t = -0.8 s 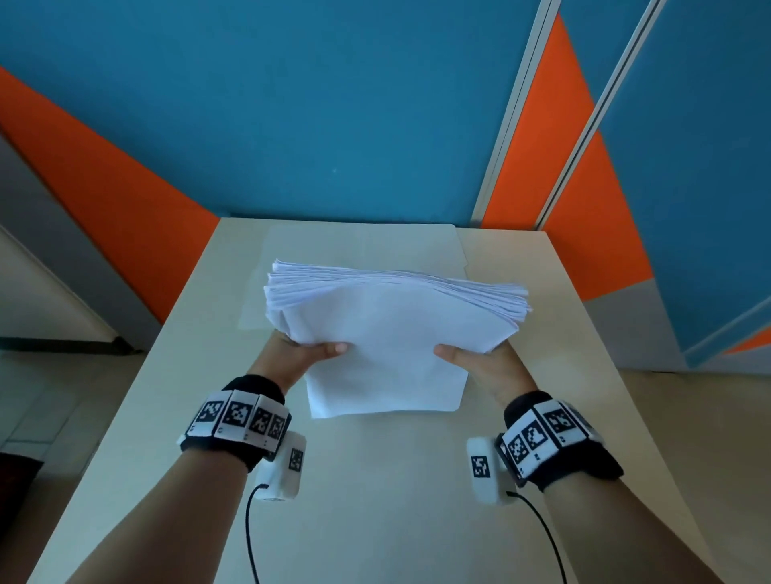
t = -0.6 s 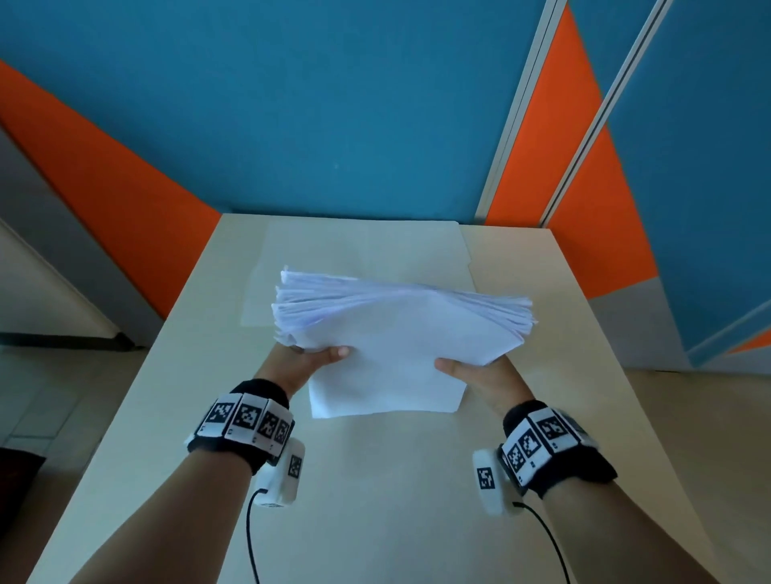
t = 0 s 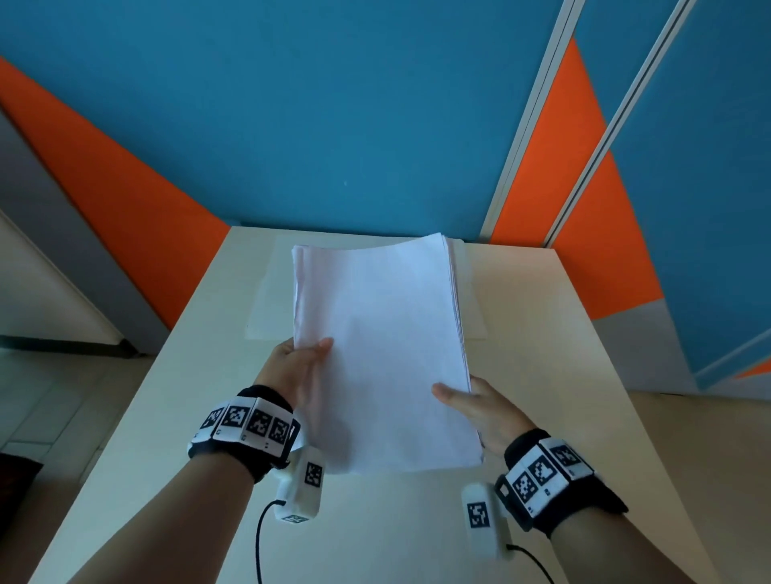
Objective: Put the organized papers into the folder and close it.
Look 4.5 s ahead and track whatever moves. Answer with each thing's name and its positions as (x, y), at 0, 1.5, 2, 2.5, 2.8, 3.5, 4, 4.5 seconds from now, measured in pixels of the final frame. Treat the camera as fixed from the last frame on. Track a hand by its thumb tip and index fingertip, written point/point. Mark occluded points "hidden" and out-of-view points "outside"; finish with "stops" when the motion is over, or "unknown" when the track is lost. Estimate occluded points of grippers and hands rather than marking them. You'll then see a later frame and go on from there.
stack of white papers: (381, 355) (448, 360) (441, 420) (422, 414) (425, 411) (419, 416) (424, 418) hidden
cream file folder: (284, 293) (343, 333) (310, 423) (298, 426) (296, 420) (312, 418) (359, 391) (411, 423)
left hand: (332, 344)/(333, 347) (243, 362)/(224, 361) (184, 489)/(163, 487) (182, 496)/(170, 492) (172, 466)/(172, 453) (226, 417)/(278, 393) (366, 445)/(359, 409) (377, 488)/(368, 441)
right hand: (424, 382)/(430, 375) (490, 383)/(479, 386) (494, 446)/(487, 446) (465, 441)/(463, 432) (471, 441)/(466, 428) (469, 442)/(478, 419) (490, 387)/(479, 421) (486, 431)/(475, 431)

